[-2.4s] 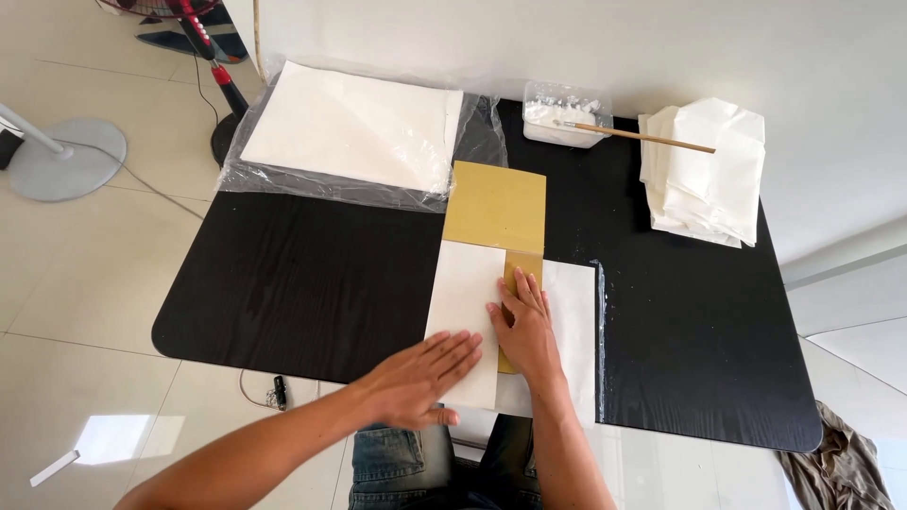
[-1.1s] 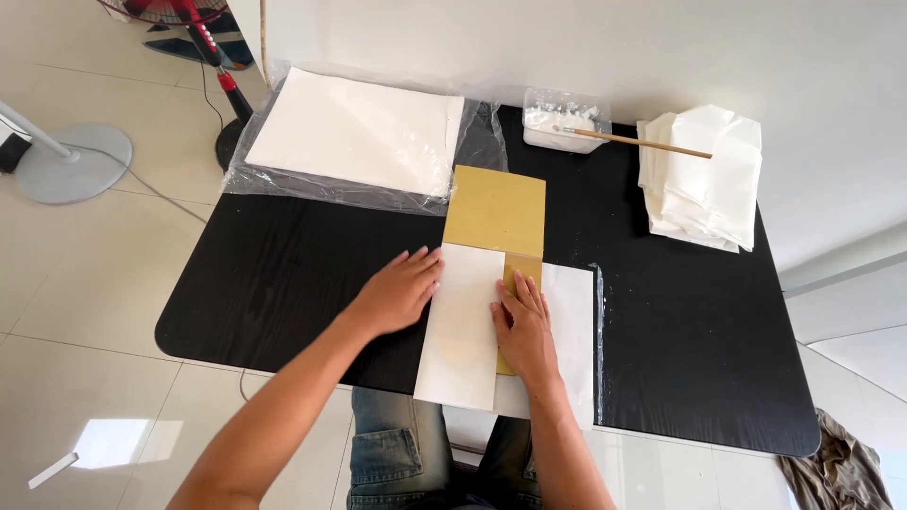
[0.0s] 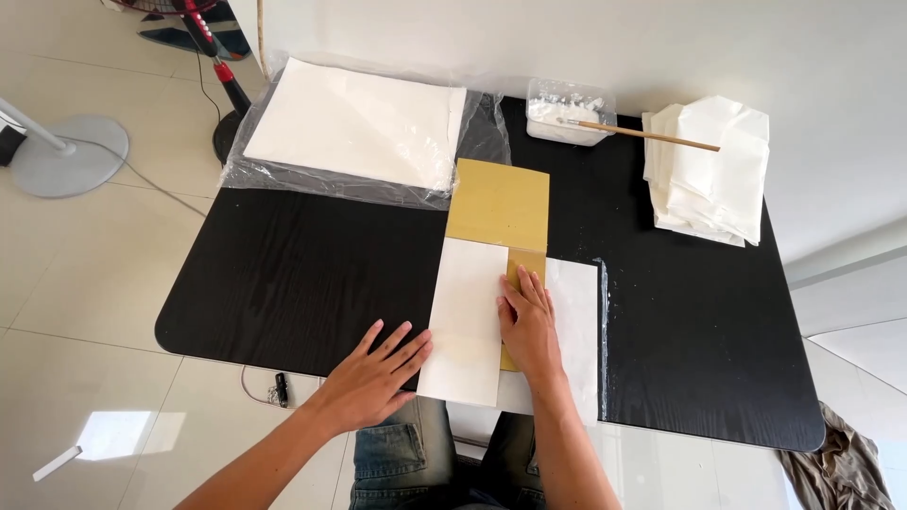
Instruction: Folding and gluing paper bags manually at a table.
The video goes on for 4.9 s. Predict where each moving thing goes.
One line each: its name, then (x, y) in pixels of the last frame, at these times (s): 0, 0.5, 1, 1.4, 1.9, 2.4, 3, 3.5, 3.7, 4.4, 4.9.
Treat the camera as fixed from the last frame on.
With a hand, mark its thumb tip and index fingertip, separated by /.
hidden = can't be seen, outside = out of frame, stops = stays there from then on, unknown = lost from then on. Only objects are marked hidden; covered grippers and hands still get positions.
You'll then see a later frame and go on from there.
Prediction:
left hand: (416, 395)/(430, 342) (405, 443)/(418, 410) (492, 315)/(479, 271) (480, 331)/(474, 287) (477, 336)/(472, 288) (477, 336)/(471, 289) (478, 335)/(472, 286) (479, 335)/(473, 285) (479, 335)/(474, 285) (479, 345)/(476, 294) (462, 465)/(455, 377)
right hand: (501, 300)/(502, 280) (499, 300)/(501, 280) (507, 294)/(505, 270) (534, 367)/(537, 357) (506, 359)/(518, 322) (513, 351)/(525, 300) (509, 348)/(531, 288) (502, 352)/(528, 284) (501, 351)/(528, 282) (504, 353)/(490, 288) (515, 355)/(492, 289)

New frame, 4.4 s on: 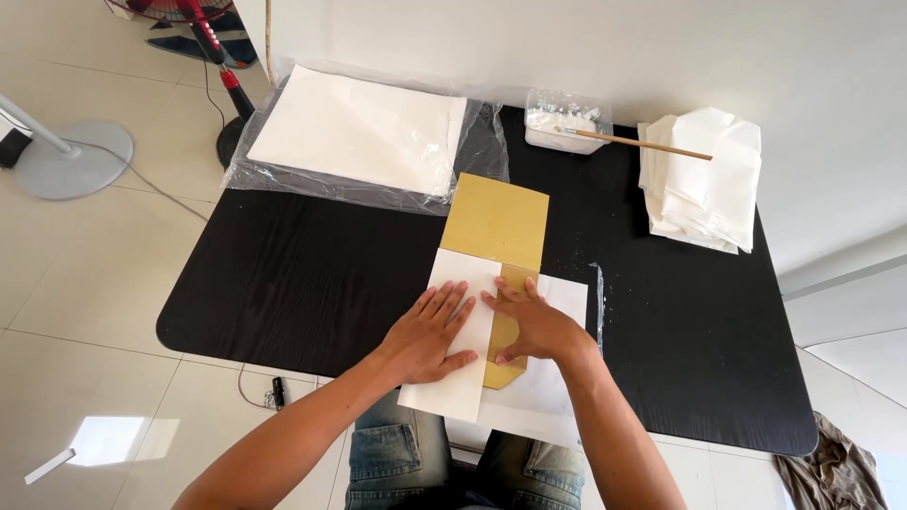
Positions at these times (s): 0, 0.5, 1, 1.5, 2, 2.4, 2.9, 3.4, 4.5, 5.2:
left hand: (474, 355)/(472, 304) (456, 476)/(450, 387) (445, 367)/(449, 339) (452, 319)/(448, 287) (449, 427)/(430, 367) (419, 462)/(417, 429) (462, 328)/(454, 291) (457, 337)/(451, 296) (465, 366)/(462, 289) (471, 357)/(466, 284)
right hand: (499, 364)/(486, 299) (511, 366)/(489, 300) (505, 361)/(491, 296) (507, 361)/(491, 296) (507, 362)/(492, 297) (515, 360)/(494, 294) (512, 359)/(505, 292) (539, 452)/(531, 439) (523, 337)/(517, 342) (491, 346)/(498, 313)

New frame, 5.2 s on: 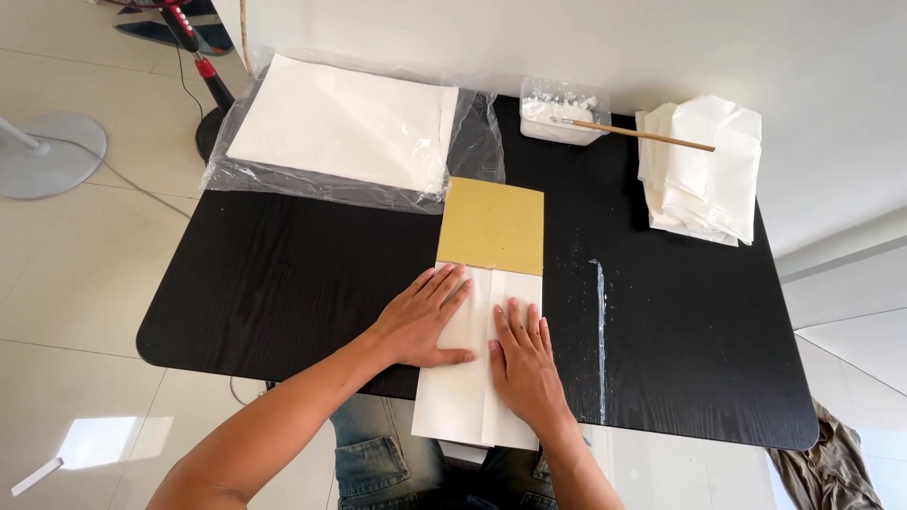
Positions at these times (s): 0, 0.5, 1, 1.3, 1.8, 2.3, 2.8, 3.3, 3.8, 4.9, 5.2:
white paper sheet: (480, 351) (483, 349) (483, 344) (491, 331) (493, 319) (494, 320) (493, 317) (491, 318) (497, 323) (491, 337) (496, 332)
yellow cardboard template: (490, 255) (490, 255) (489, 251) (494, 240) (495, 230) (495, 232) (492, 234) (496, 229) (497, 239) stops
left hand: (472, 356)/(464, 280) (484, 340)/(473, 284) (484, 324)/(500, 293) (494, 314)/(502, 281) (510, 321)/(504, 271) (502, 325)/(499, 263) (502, 338)/(498, 265) (499, 345)/(500, 264) (511, 359)/(495, 314) (477, 365)/(472, 320) (485, 358)/(482, 314)
right hand: (493, 344)/(500, 310) (516, 346)/(506, 308) (509, 340)/(499, 303) (524, 300)/(517, 273) (517, 324)/(512, 293) (511, 390)/(521, 351) (513, 444)/(515, 401) (513, 437)/(522, 395) (499, 417)/(503, 381) (542, 418)/(541, 390) (587, 422)/(586, 394)

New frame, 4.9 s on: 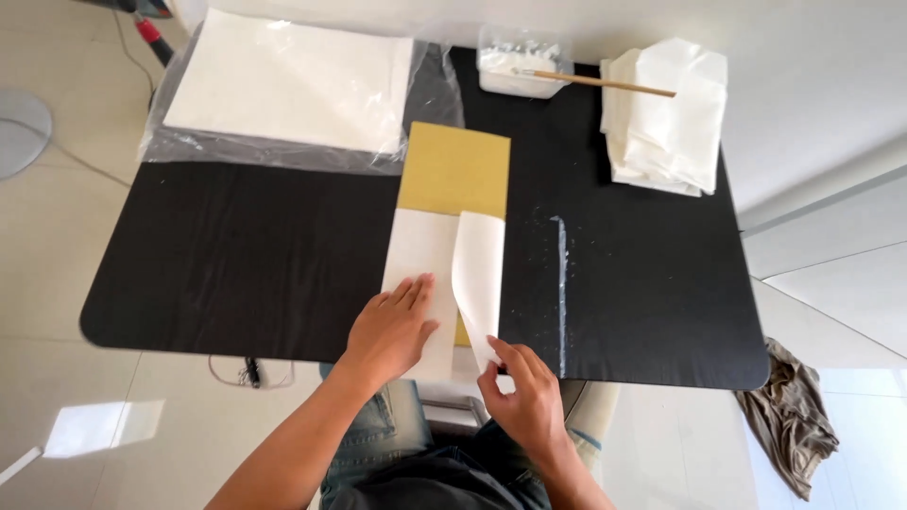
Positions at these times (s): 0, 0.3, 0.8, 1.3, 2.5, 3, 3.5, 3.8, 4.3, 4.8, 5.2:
white paper sheet: (442, 295) (449, 290) (449, 281) (443, 270) (438, 288) (442, 284) stops
yellow cardboard template: (452, 203) (452, 198) (455, 184) (444, 183) (438, 190) (441, 187) stops
wooden glue brush: (594, 82) (594, 82) (594, 82) (574, 78) (633, 268) (613, 276) (600, 270) (613, 274) (589, 271) (586, 284) (591, 303)
left hand: (430, 325)/(425, 280) (440, 318)/(436, 273) (492, 229)/(484, 199) (498, 244)/(511, 226) stops
right hand: (493, 372)/(491, 344) (541, 375)/(541, 348) (568, 300)/(578, 292) (619, 87)/(610, 85) (688, 303)/(677, 289) (652, 309)/(645, 297) (636, 306)/(629, 296) (646, 313)/(641, 299) (612, 315)/(607, 296) (612, 325)/(601, 309) (620, 344)/(607, 327)

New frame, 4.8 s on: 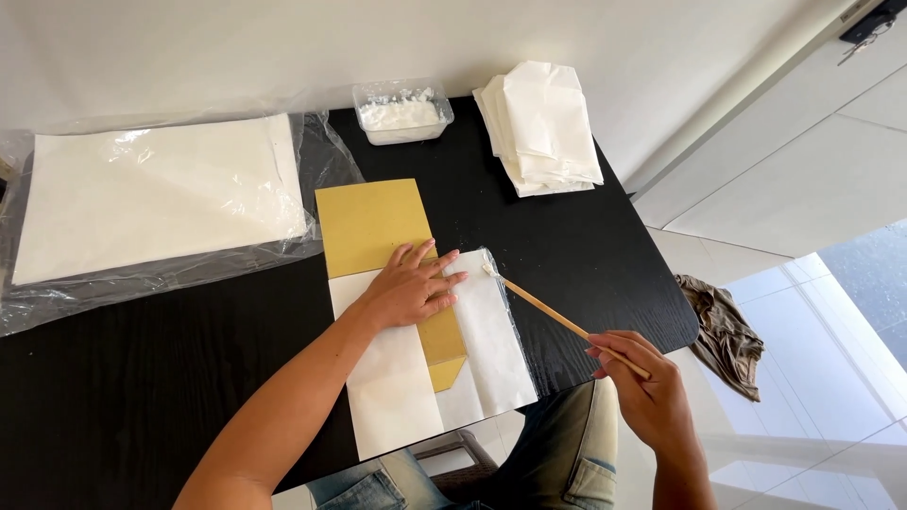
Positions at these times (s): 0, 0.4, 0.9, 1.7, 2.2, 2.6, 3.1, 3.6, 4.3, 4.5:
wooden glue brush: (567, 323) (581, 343) (600, 388) (554, 298) (565, 321) (596, 361) (633, 422) (667, 467) (629, 417) (638, 432)
right hand: (605, 356)/(588, 342) (620, 375)/(602, 360) (648, 420)/(626, 405) (592, 323)/(581, 307) (609, 340)/(596, 329) (646, 379)/(632, 368) (681, 443)/(663, 432) (722, 494)/(698, 486) (681, 463)/(656, 433) (687, 473)/(665, 449)

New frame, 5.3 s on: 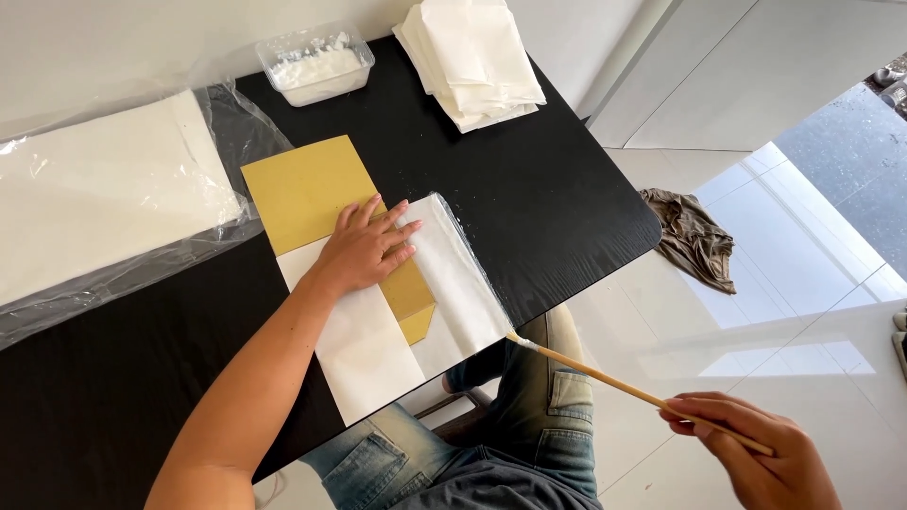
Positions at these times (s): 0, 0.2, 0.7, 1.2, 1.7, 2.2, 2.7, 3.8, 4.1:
wooden glue brush: (639, 394) (641, 377) (504, 242) (531, 279) (591, 346) (629, 375) (514, 240) (578, 337) (603, 367)
right hand: (705, 432)/(674, 413) (707, 409)/(677, 389) (545, 267)/(527, 249) (573, 309)/(555, 290) (642, 374)/(617, 368) (683, 402)/(657, 392) (555, 274)/(539, 252) (616, 370)/(595, 356) (645, 405)/(621, 388)

